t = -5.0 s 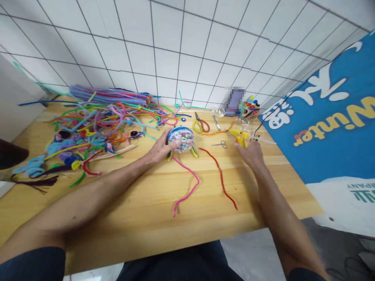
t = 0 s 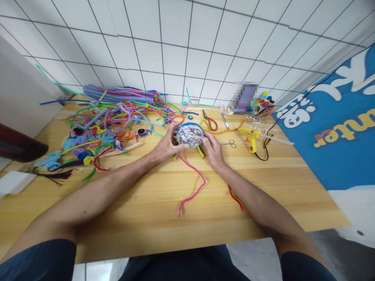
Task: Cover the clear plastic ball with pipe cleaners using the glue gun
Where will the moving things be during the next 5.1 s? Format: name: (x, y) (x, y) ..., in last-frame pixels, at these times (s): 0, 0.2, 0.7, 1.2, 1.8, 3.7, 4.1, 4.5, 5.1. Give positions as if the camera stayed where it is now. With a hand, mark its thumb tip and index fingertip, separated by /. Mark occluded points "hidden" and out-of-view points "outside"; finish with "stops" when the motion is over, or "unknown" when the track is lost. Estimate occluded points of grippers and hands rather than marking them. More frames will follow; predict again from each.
clear plastic ball partly wrapped in blue pipe cleaners: (189, 135) (189, 135) (189, 136) (190, 138) (190, 138) (190, 142) stops
yellow hot glue gun: (251, 137) (251, 137) (251, 137) (251, 137) (251, 137) hidden (218, 154) (216, 154) (210, 158)
left hand: (189, 146)/(183, 125) (191, 146)/(184, 124) (191, 147)/(185, 127) (192, 149)/(185, 129) (192, 150)/(185, 128) (194, 157)/(190, 130) (195, 156)/(190, 131) stops
right hand: (203, 138)/(199, 131) (203, 138)/(203, 133) (202, 141)/(203, 144) (204, 143)/(205, 145) (216, 132)/(220, 130) unknown

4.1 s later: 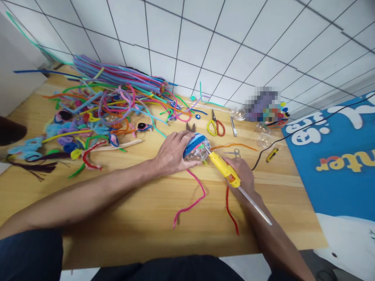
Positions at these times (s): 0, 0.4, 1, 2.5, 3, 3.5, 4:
yellow hot glue gun: (224, 169) (224, 171) (217, 175) (220, 171) stops

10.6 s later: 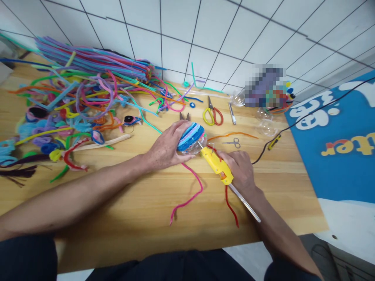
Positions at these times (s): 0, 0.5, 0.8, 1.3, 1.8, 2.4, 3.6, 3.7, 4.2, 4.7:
right hand: (219, 165)/(215, 150) (220, 166)/(216, 150) (222, 164)/(218, 150) (224, 164)/(218, 149) (221, 165)/(217, 149) (218, 162)/(215, 148) (216, 160)/(217, 145) (217, 159)/(219, 143) (215, 162)/(217, 157) (216, 163)/(219, 159)

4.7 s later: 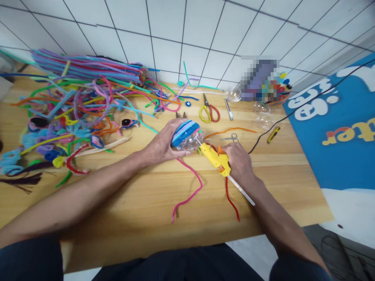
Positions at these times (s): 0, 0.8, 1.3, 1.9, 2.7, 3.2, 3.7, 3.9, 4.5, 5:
yellow hot glue gun: (216, 159) (215, 158) (221, 158) (217, 156) (216, 156) (213, 154) (213, 152) (214, 154) (209, 151) (208, 150)
right hand: (215, 160)/(218, 155) (214, 157)/(219, 156) (218, 159)/(219, 155) (218, 156)/(219, 156) (217, 155)/(217, 151) (218, 149)/(216, 147) (221, 147)/(218, 149) (221, 149)/(218, 149) (217, 147)/(215, 149) (215, 148)/(214, 148)

